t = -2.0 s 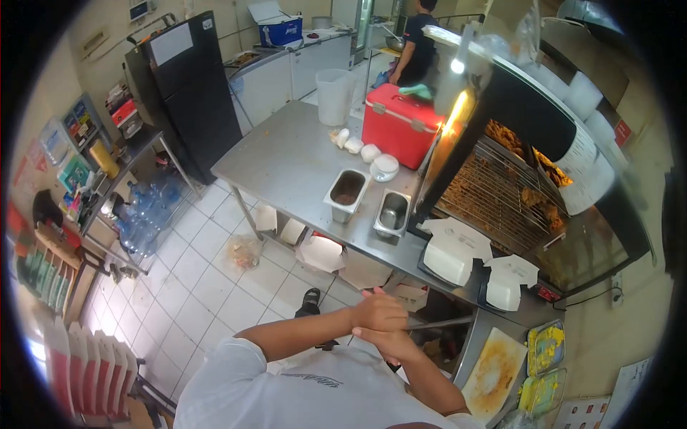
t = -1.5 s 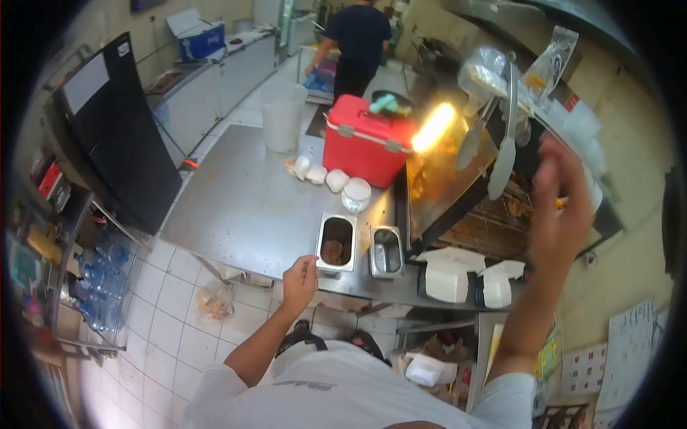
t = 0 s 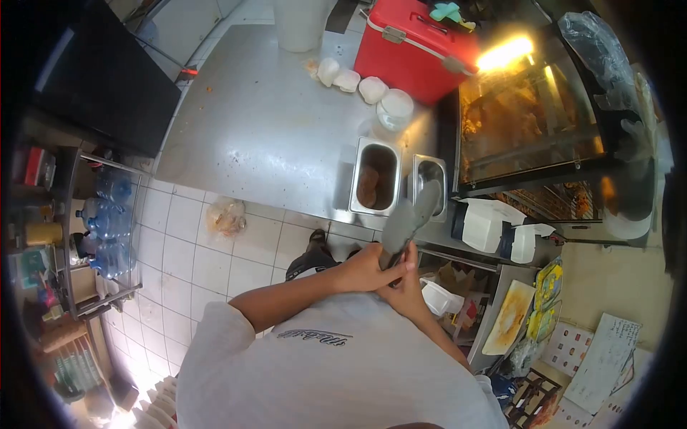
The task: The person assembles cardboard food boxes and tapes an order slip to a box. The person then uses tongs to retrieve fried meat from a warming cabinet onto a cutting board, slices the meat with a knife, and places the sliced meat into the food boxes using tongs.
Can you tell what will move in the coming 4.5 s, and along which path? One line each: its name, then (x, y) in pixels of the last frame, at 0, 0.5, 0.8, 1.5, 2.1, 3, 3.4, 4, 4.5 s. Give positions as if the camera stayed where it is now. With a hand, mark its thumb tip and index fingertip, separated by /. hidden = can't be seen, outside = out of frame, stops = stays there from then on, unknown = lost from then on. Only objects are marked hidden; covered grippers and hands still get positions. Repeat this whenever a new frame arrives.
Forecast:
metal tongs: (406, 223) (463, 201) (423, 177) (381, 173) (400, 177) (507, 338) (517, 343) (548, 302) (452, 202)
round brown meat patty: (368, 182) (368, 182) (368, 182) (369, 185) (371, 187) (513, 324) (512, 314) stops
left hand: (409, 272)/(398, 265) (376, 258)/(380, 246) (343, 237)/(341, 226) (361, 236)/(360, 221) (344, 234)/(343, 225) (411, 284)/(391, 287) (438, 295)/(420, 296) (398, 270)/(381, 270) (339, 241)/(327, 247)
right hand: (371, 282)/(404, 232) (444, 244)/(462, 214) (450, 199)/(449, 168) (409, 169)/(402, 158) (431, 183)/(433, 167) (498, 338)/(491, 336) (506, 344)/(498, 344) (499, 294)/(506, 285) (448, 233)/(456, 221)

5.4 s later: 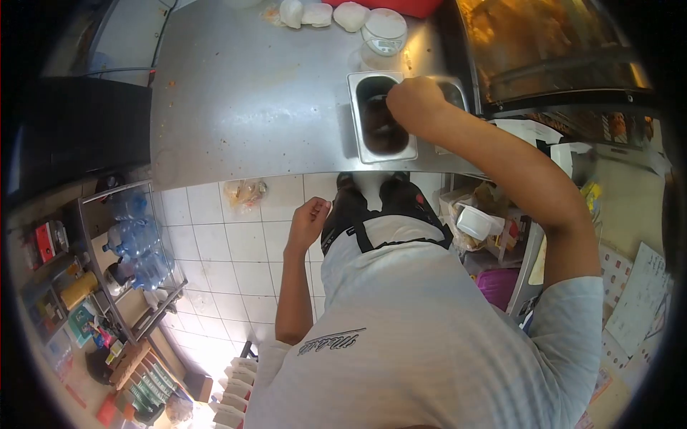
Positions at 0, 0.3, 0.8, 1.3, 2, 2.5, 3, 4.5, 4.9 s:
metal tongs: (384, 113) (384, 116) (395, 102) (438, 106) (545, 247) (563, 277) (571, 271) (543, 279) (564, 263)
round brown meat patty: (375, 116) (375, 116) (386, 105) (391, 83) (555, 216) (565, 250) (563, 247) (554, 241) (554, 241)
left hand: (329, 204)/(329, 208) (330, 199)/(328, 203) (339, 191)/(338, 194) (331, 191)/(329, 195) (354, 201)/(339, 214) (475, 235)/(458, 239) (507, 230)/(492, 235) (549, 299)/(548, 286) (562, 274)/(555, 273)
right hand: (407, 113)/(407, 113) (412, 128)/(411, 128) (417, 122)/(417, 116) (475, 139)/(481, 128) (536, 259)/(530, 255) (558, 286)/(551, 286) (570, 285)/(566, 287) (534, 299)/(549, 283) (553, 297)/(557, 297)

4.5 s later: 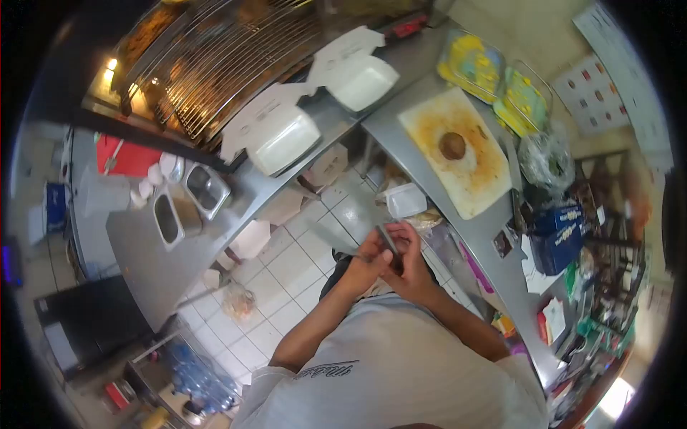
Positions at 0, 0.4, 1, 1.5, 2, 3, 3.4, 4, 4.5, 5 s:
metal tongs: (360, 234) (400, 178) (425, 154) (433, 149) (438, 145) (445, 124) (441, 131) (444, 129) (452, 120) (449, 124)
kitchen knife with dark handle: (514, 174) (513, 172) (515, 179) (460, 180) (459, 178) (454, 150) (449, 156) (452, 152) (458, 143) (453, 147)
left hand: (391, 251)/(398, 229) (420, 191)/(420, 196) (435, 165)/(422, 180) (438, 161)/(414, 160) (441, 158)/(418, 158) (443, 133)/(429, 147) (441, 141)/(424, 150) (444, 139)/(427, 148) (453, 128)/(436, 139) (449, 131)/(430, 140)
right hand: (380, 265)/(401, 223) (522, 202)/(529, 196) (519, 207)/(524, 206) (461, 209)/(466, 209) (461, 210)/(465, 209) (480, 153)/(487, 165) (472, 158)/(482, 171) (474, 156)/(483, 170) (482, 149)/(490, 163) (475, 151)/(483, 166)

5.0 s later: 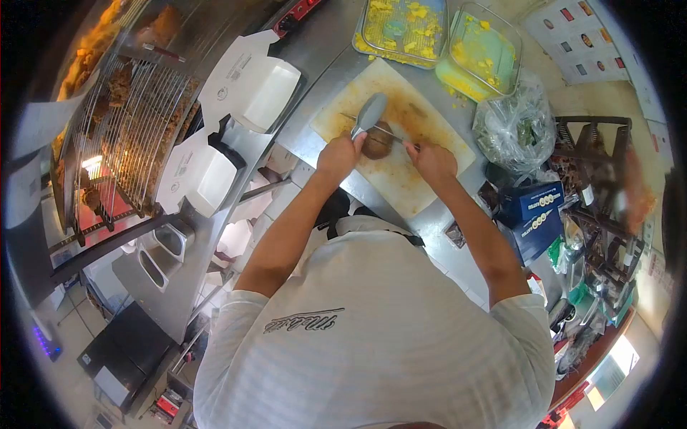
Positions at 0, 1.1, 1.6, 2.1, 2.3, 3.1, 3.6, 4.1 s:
metal tongs: (366, 120) (363, 137) (367, 136) (339, 174) (347, 159) (350, 138) (336, 134) (255, 113)
kitchen knife with dark handle: (388, 133) (379, 150) (386, 150) (413, 175) (406, 176) (369, 170) (360, 161) (301, 127)
round brown meat patty: (377, 140) (377, 140) (377, 140) (377, 140) (377, 140) (375, 134) (369, 128) (286, 88)
left hand: (364, 134)/(348, 143) (362, 151)/(343, 158) (366, 152)/(349, 153) (333, 200)/(310, 169) (340, 187)/(314, 155) (339, 155)/(324, 126) (329, 154)/(312, 126) (260, 133)/(237, 123)
right hand: (406, 145)/(424, 155) (397, 165)/(416, 171) (399, 165)/(418, 170) (424, 206)/(420, 215) (415, 207)/(406, 218) (370, 185)/(356, 199) (359, 179)/(346, 193) (300, 131)/(304, 155)

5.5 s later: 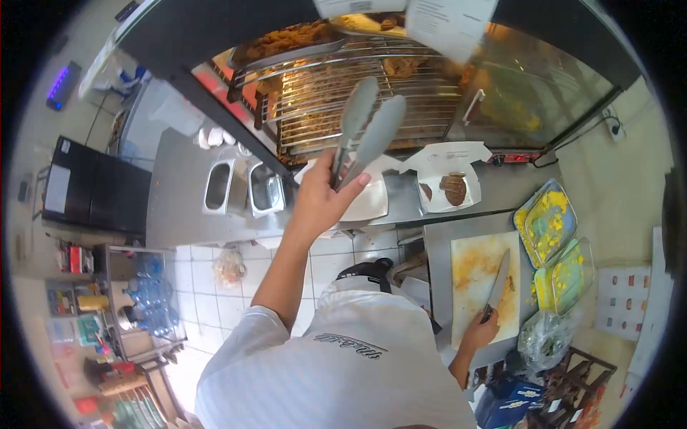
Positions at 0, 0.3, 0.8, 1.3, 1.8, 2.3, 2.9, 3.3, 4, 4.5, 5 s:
metal tongs: (362, 139) (346, 198) (321, 265) (404, 121) (401, 30) (405, 28) (454, 53) (502, 171) (493, 279) (409, 81) (424, 58)
round brown meat patty: hidden hidden hidden hidden hidden hidden hidden (503, 112) (481, 270) stops
left hand: (368, 177)/(349, 157) (351, 228)/(346, 220) (350, 301)/(345, 269) (284, 255)/(288, 235) (285, 250)/(292, 237) (273, 245)/(277, 236) (280, 250)/(284, 241) (297, 253)/(301, 244) (322, 250)/(325, 242) (301, 250)/(303, 244) (293, 248)/(294, 244)
right hand: (483, 312)/(495, 310) (484, 296)/(493, 290) (332, 319)/(335, 265) (387, 168)/(424, 134) (390, 38)/(427, 33) (398, 38)/(435, 26) (452, 78)/(496, 69) (490, 208)/(522, 207) (473, 300)/(494, 307) (395, 98)/(443, 92) (400, 24)/(422, 31)

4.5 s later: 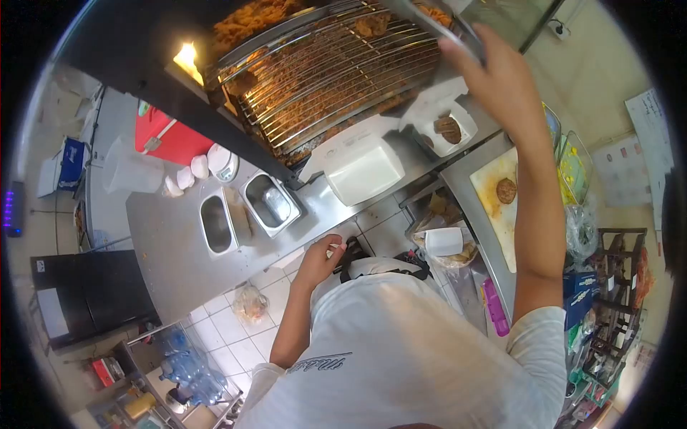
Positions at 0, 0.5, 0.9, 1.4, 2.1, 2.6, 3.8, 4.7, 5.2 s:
metal tongs: (442, 24) (441, 2) outside outside outside (486, 12) (513, 223) (531, 207) (492, 171)
left hand: (344, 246)/(340, 240) (333, 248)/(331, 245) (333, 249)/(329, 245) (355, 240)/(350, 235) (353, 249)/(348, 243) (355, 253)/(349, 248) (467, 275)/(460, 269) (533, 233)/(530, 233) (493, 186)/(474, 196)
right hand: (444, 40)/(468, 31) outside outside (452, 8)/(477, 16) outside/(477, 11) (496, 11)/(500, 38) (507, 237)/(497, 248) (528, 248)/(547, 230) (527, 232)/(534, 226)

